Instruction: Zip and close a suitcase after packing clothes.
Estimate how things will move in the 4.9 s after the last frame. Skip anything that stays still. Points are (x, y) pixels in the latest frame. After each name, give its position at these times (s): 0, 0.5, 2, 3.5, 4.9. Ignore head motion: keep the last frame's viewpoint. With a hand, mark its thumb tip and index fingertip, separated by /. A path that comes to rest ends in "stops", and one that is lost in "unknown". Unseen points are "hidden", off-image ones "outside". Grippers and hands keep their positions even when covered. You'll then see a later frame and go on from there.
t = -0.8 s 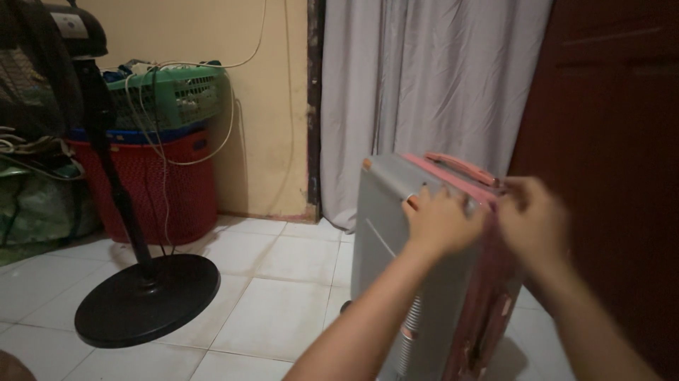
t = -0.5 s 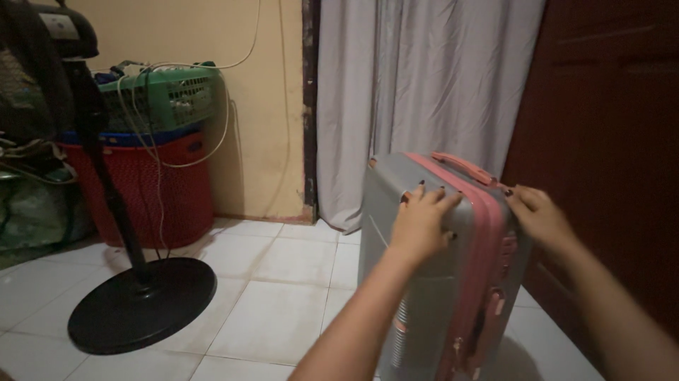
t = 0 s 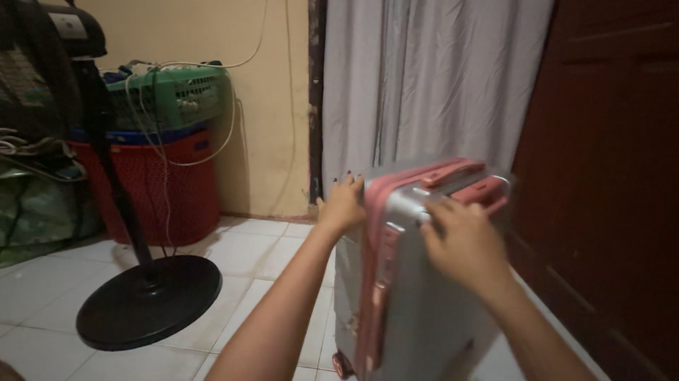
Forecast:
grey hard-shell suitcase with pink trim: (419, 280) (420, 277) (418, 277) (425, 271) (423, 261)
left hand: (365, 211)/(366, 178) (369, 184)/(360, 174) (364, 182)/(353, 176) (363, 186)/(357, 179) (359, 188)/(355, 182)
right hand: (427, 225)/(428, 201) (420, 187)/(412, 171) (423, 212)/(428, 196) (441, 100)/(453, 85) (458, 60)/(466, 43)

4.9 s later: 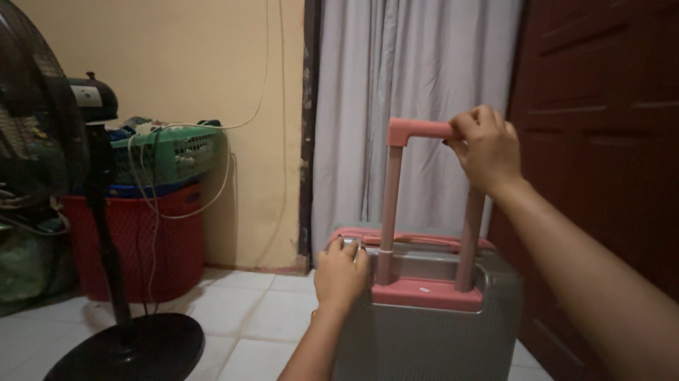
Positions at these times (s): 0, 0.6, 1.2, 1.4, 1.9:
right hand: (448, 141)/(454, 128) (450, 145)/(454, 127) (452, 140)/(459, 130) (453, 142)/(461, 132) (478, 187)/(486, 138)

